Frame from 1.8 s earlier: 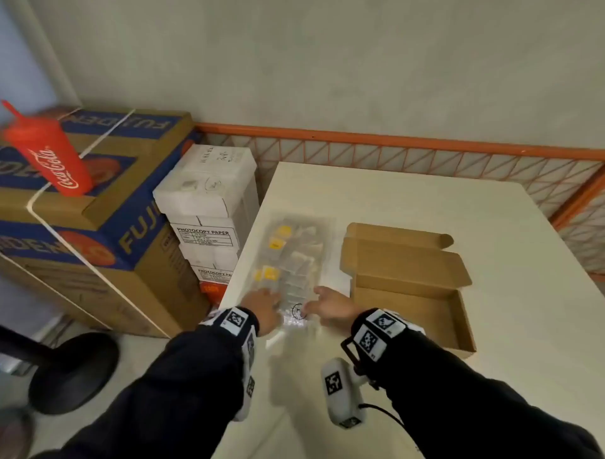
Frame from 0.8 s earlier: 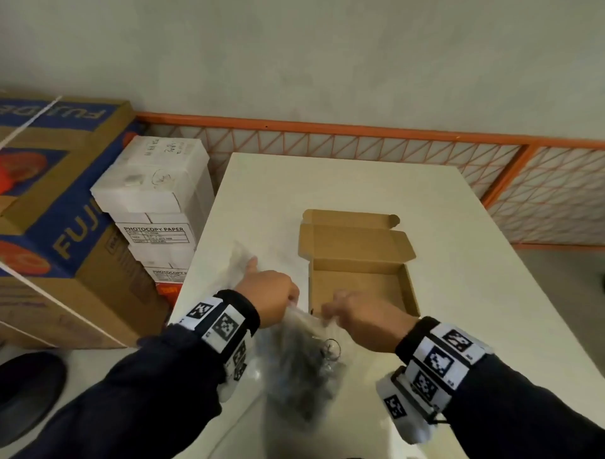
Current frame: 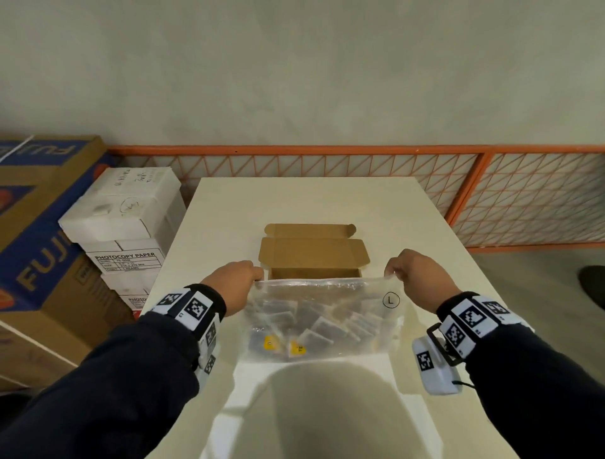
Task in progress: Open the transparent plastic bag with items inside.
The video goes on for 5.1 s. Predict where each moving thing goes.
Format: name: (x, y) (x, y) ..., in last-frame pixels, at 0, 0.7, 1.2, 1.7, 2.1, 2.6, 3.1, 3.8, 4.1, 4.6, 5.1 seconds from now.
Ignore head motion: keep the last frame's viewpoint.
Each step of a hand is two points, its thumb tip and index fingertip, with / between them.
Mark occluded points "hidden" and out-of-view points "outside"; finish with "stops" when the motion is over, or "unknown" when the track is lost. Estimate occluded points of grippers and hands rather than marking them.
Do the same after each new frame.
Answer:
transparent zip bag of tea packets: (321, 320) (331, 299) (362, 316) (372, 318) (346, 308) (321, 297) (321, 302) (320, 302) (325, 302) (324, 320) (325, 322)
left hand: (240, 284)/(260, 283) (289, 273)/(293, 267) (359, 277)/(371, 259) (388, 265)/(388, 267) (329, 261)/(327, 268) (229, 266)/(230, 271) (240, 272)/(260, 274) (254, 281)/(262, 270) (255, 296)/(246, 273) unknown
right hand: (409, 275)/(387, 277) (414, 263)/(396, 262) (411, 276)/(405, 256) (407, 269)/(394, 268) (417, 265)/(407, 263) (416, 260)/(410, 258) (395, 260)/(410, 277) (392, 280)/(388, 272) (400, 292)/(396, 276) (399, 311)/(394, 303) (386, 296)/(389, 311)

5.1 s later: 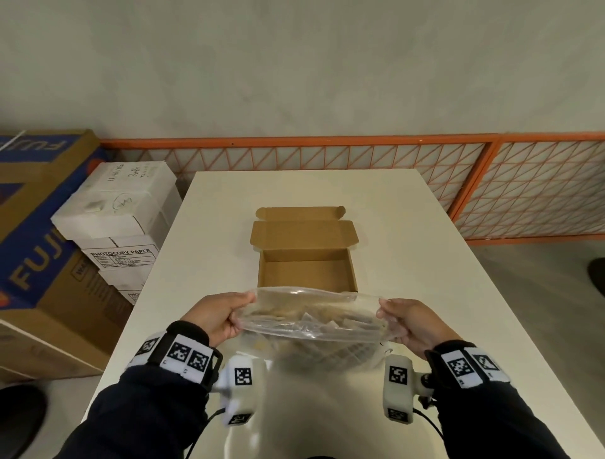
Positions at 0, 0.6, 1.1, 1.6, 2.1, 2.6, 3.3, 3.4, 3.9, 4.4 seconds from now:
transparent zip bag of tea packets: (315, 326) (316, 316) (315, 311) (313, 317) (314, 319) (313, 331) (317, 329) (315, 327) (302, 317) (194, 296)
left hand: (253, 293)/(256, 297) (258, 294)/(246, 297) (245, 284)/(247, 290) (246, 286)/(248, 304) (255, 295)/(249, 308) (251, 314)/(253, 323) (257, 298)/(254, 311) (268, 312)/(252, 309) (289, 350)/(285, 374) (185, 275)/(184, 287)
right hand: (380, 299)/(382, 315) (377, 292)/(380, 300) (381, 292)/(375, 298) (387, 292)/(385, 301) (378, 300)/(380, 313) (380, 320)/(381, 326) (386, 308)/(387, 312) (378, 300)/(379, 293) (347, 290)/(349, 301) (268, 299)/(258, 296)

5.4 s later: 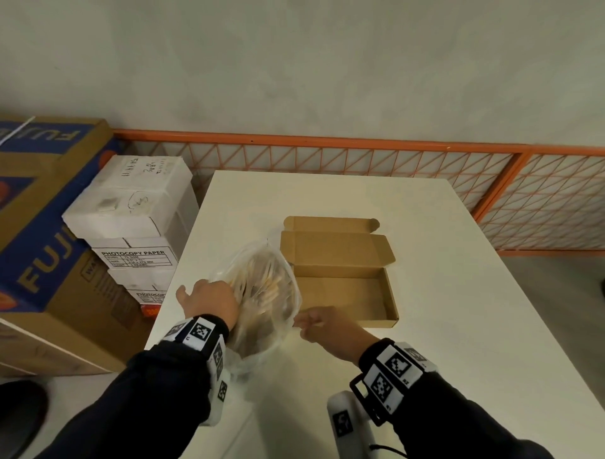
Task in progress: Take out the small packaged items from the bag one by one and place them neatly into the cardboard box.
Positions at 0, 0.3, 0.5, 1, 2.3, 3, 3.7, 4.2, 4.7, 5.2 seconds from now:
clear tea packets with yellow labels: hidden (238, 283) (250, 267) (337, 265) (343, 256) (330, 242) (309, 302) (324, 277) (325, 252) (321, 249)
clear tea packet with yellow label: hidden hidden hidden hidden (390, 255) (375, 271) (341, 293) (356, 281) (368, 269) (366, 271)
left hand: (222, 294)/(226, 294) (221, 279)/(227, 293) (232, 266)/(229, 289) (323, 257)/(329, 255) (341, 270)/(341, 252) (329, 259)/(330, 252) (301, 259)/(303, 257) (301, 281)/(299, 273) (345, 288)/(345, 274) (343, 281)/(341, 276)
right hand: (300, 328)/(292, 318) (307, 317)/(296, 308) (309, 310)/(302, 308) (335, 262)/(327, 257) (377, 263)/(380, 262) (366, 279)/(368, 254) (331, 299)/(331, 306) (344, 284)/(342, 287) (359, 284)/(355, 271) (364, 279)/(362, 274)

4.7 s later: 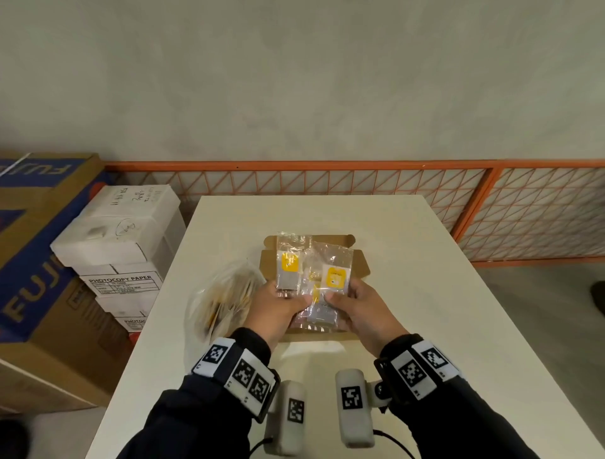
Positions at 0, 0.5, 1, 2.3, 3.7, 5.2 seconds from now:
clear tea packets with yellow labels: (291, 265) (290, 263) (307, 287) (312, 303) (309, 288) (310, 292)
clear tea packet with yellow label: (333, 280) (333, 282) (345, 281) (345, 318) (343, 285) (341, 284)
left hand: (311, 298)/(310, 285) (310, 293)/(309, 288) (316, 302)/(316, 293) (300, 297)/(306, 295) (295, 284)/(296, 289) (288, 291)/(298, 297)
right hand: (324, 294)/(321, 282) (330, 290)/(329, 285) (342, 295)/(335, 283) (352, 315)/(346, 313) (362, 279)/(351, 280) (355, 277)/(348, 280)

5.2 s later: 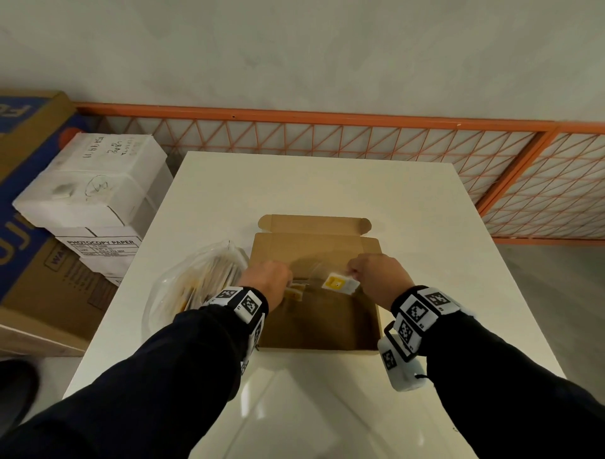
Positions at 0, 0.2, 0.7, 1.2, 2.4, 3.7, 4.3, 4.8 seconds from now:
clear tea packets with yellow labels: (296, 292) (295, 292) (296, 290) (291, 288) (275, 305) stops
clear tea packet with yellow label: (337, 282) (341, 287) (340, 291) (342, 289) (336, 305) stops
bunch of yellow-label tea packets: hidden hidden hidden hidden hidden (318, 278) (331, 278) (330, 282)
left hand: (272, 283)/(285, 290) (273, 284)/(285, 290) (277, 278)/(285, 283) (262, 267)/(274, 267) (159, 298)/(176, 284) (287, 253)/(287, 270) (211, 310)/(212, 309) (182, 282)/(195, 280)
right hand: (357, 272)/(347, 273) (369, 281)/(352, 277) (365, 281)/(351, 278) (366, 276)/(352, 266) (303, 334)/(295, 336) (317, 288)/(313, 281) (330, 285)/(327, 273) (330, 290)/(326, 279)

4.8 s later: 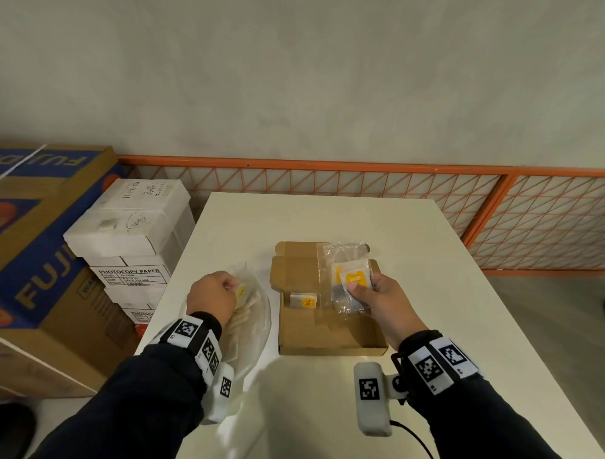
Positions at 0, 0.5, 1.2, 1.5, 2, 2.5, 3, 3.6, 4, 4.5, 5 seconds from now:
bunch of yellow-label tea packets: (347, 277) (334, 281) (367, 261) (347, 255) (338, 264) (329, 274) (369, 290) (352, 298) (352, 299) (345, 299) (345, 301)
small stack of yellow-label tea packets: (240, 291) (311, 285) (326, 259) (321, 256) (313, 257) (317, 267) (304, 289) (318, 310) (317, 311) (316, 304) (319, 299)
left hand: (227, 285)/(237, 284) (307, 257)/(321, 253) (331, 271)/(336, 268) (332, 266)/(343, 260) (327, 259)/(344, 263) (330, 276)/(339, 270) (291, 291)/(293, 271) (303, 307)/(314, 306) (303, 309)/(312, 310) (299, 302)/(310, 306) (303, 297)/(306, 305)
right hand: (348, 282)/(343, 276) (335, 286)/(331, 278) (364, 262)/(365, 254) (352, 258)/(357, 271) (341, 267)/(336, 270) (332, 286)/(337, 278) (370, 293)/(386, 302) (366, 290)/(363, 293) (367, 292)/(364, 297) (358, 293)/(352, 293) (357, 292)/(354, 293)

